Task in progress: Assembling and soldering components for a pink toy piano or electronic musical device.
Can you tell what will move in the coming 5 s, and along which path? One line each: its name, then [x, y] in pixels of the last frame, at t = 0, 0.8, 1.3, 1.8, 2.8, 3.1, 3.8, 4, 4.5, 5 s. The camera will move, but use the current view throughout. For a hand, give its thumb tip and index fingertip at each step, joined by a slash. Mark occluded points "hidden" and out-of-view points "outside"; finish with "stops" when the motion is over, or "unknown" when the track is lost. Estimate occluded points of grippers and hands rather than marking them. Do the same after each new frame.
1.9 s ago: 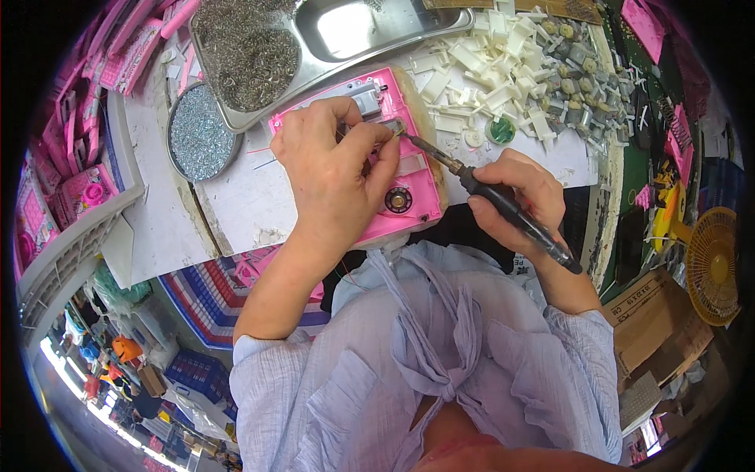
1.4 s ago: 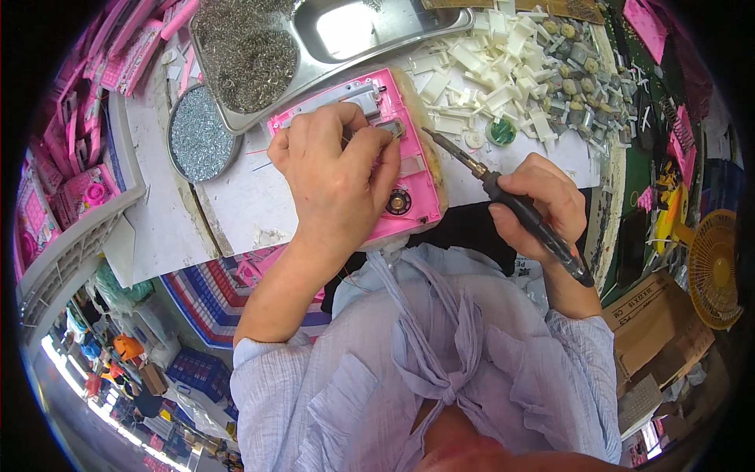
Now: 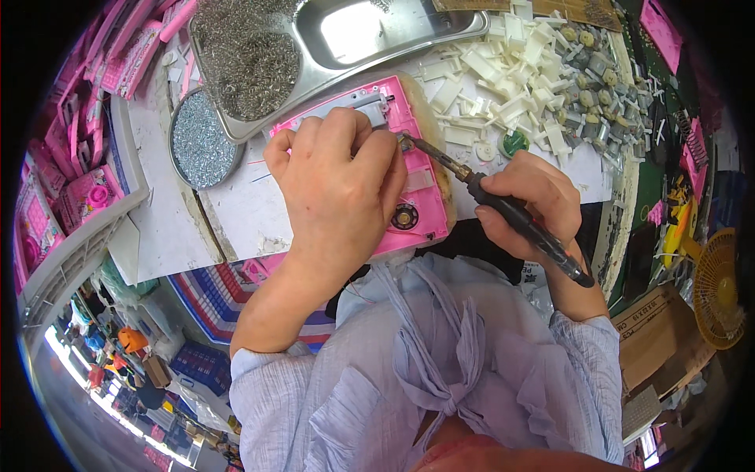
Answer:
black soldering iron: [505, 206] [517, 206] [522, 196] [426, 132] [484, 134] [470, 184] [459, 202] [456, 199] [455, 198] [467, 198]
red and blue wire pair: [258, 171] [258, 171] [305, 165] [340, 156] [341, 147] stops
left hand: [393, 155]/[387, 153] [397, 157]/[387, 148] [296, 183]/[286, 174] [346, 155]/[344, 145] [351, 154]/[341, 155] stops
right hand: [477, 203]/[489, 179] [490, 205]/[504, 179] [499, 200]/[517, 166] [378, 152]/[376, 78] [456, 152]/[484, 84] [452, 200]/[478, 152] [436, 202]/[451, 176] [434, 201]/[448, 171] [435, 199]/[444, 172] [448, 197]/[456, 170]

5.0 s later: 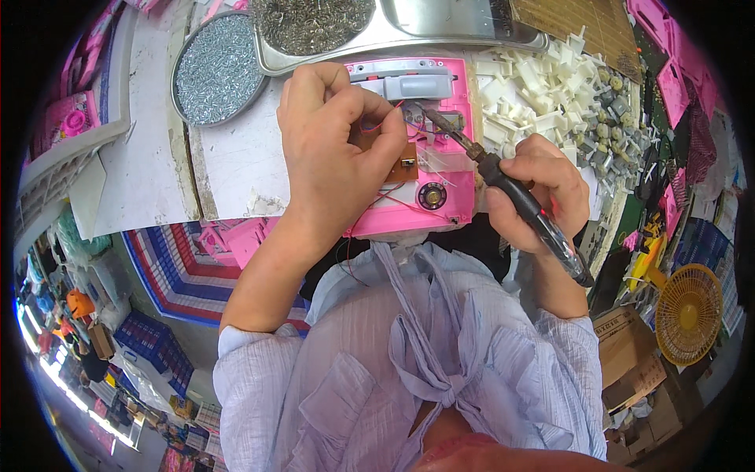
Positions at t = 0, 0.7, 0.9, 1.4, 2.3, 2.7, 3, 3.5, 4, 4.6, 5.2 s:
black soldering iron: [508, 189] [493, 178] [490, 177] [497, 184] [562, 190] [610, 212] [611, 231] [601, 243] [570, 244] [566, 244] [575, 248]
red and blue wire pair: [395, 106] [377, 117] [376, 117] [378, 116] hidden hidden [381, 111] stops
left hand: [392, 119]/[381, 120] [391, 122]/[377, 117] [390, 122]/[375, 115] [390, 120]/[378, 114] [406, 134]/[407, 108] [432, 160]/[455, 127] [417, 186]/[443, 164] [425, 171]/[430, 159] [415, 182]/[424, 170] stops
right hand: [487, 185]/[508, 161] [478, 175]/[493, 151] [479, 174]/[495, 151] [480, 179]/[502, 150] [530, 190]/[562, 163] [559, 198]/[592, 175] [557, 207]/[588, 186] [541, 217]/[564, 192] [512, 231]/[519, 207] [509, 233]/[519, 210] [516, 238]/[527, 215]

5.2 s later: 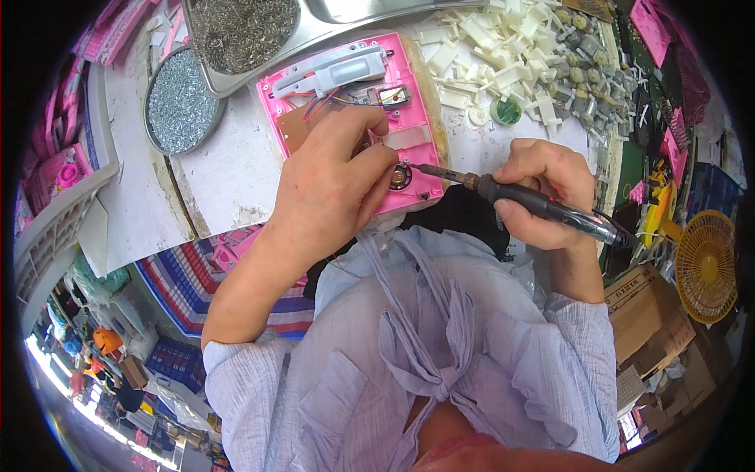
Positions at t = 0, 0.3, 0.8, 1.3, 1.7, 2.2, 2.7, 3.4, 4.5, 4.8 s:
black soldering iron: [521, 197] [518, 193] [532, 197] [700, 239] [691, 178] [692, 151] stops
pink plastic back cover: [650, 28] [650, 28] [650, 28] [650, 28] [650, 28] [650, 28] [650, 28] [650, 28] hidden [661, 50]
left hand: [381, 171]/[390, 155] [379, 173]/[390, 157] [376, 174]/[387, 159] [371, 164]/[378, 153] [370, 171]/[376, 156] [364, 179]/[375, 159] [374, 134]/[379, 98] [377, 114]/[381, 94] [390, 73]/[391, 51] [365, 64]/[355, 15]
right hand: [495, 204]/[501, 177] [489, 201]/[492, 176] [511, 202]/[522, 171] [699, 232]/[700, 233] [686, 155]/[679, 153] [459, 119]/[462, 105] [408, 99]/[433, 92] [422, 105]/[437, 101] unknown

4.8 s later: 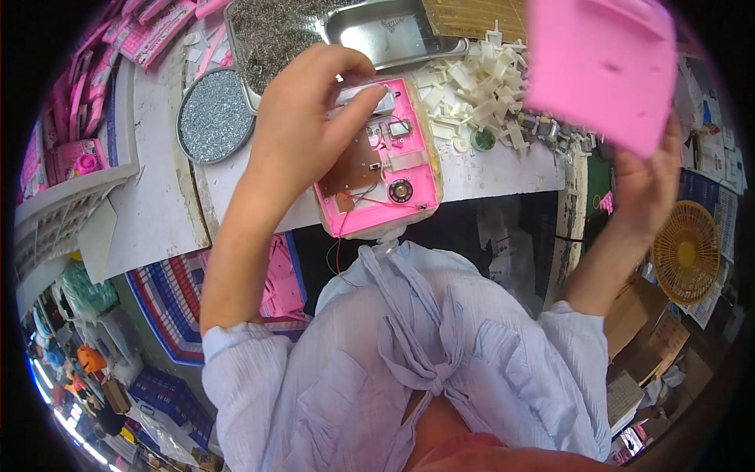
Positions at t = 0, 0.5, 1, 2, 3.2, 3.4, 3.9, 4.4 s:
pink plastic back cover: [599, 68] [388, 145] [361, 158] [366, 155] [359, 154] stops
left hand: [381, 100]/[376, 64] [375, 174]/[316, 100] [349, 192]/[295, 140] [349, 229]/[311, 144] [308, 131]/[299, 136] [314, 129]/[298, 135] [286, 150]/[272, 154] [259, 165]/[247, 172]
right hand: [649, 141]/[654, 95] [443, 187]/[449, 139] [419, 178]/[403, 140] [442, 183]/[407, 141] [204, 83]/[219, 71] [342, 55]/[360, 56] [405, 50]/[425, 74] [389, 78]/[400, 74]

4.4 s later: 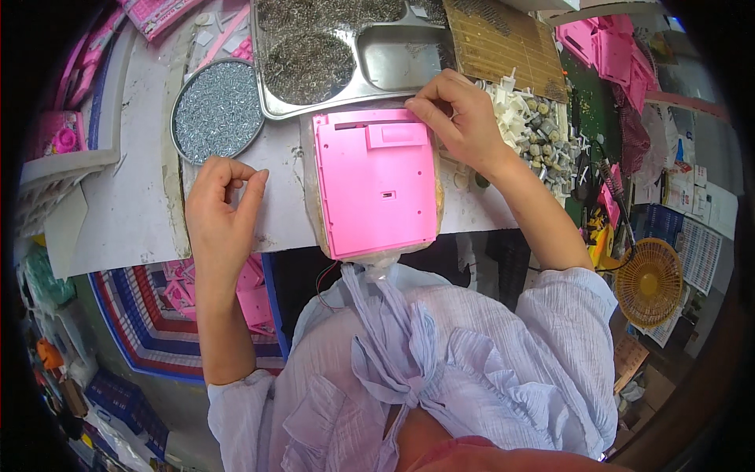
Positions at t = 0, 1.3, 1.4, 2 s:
left hand: [260, 175]/[246, 181] [215, 127]/[205, 127] [215, 124]/[204, 126] [411, 213]/[406, 207]
right hand: [409, 107]/[419, 105] [427, 178]/[429, 168] [425, 178]/[428, 169] [436, 179]/[433, 165]

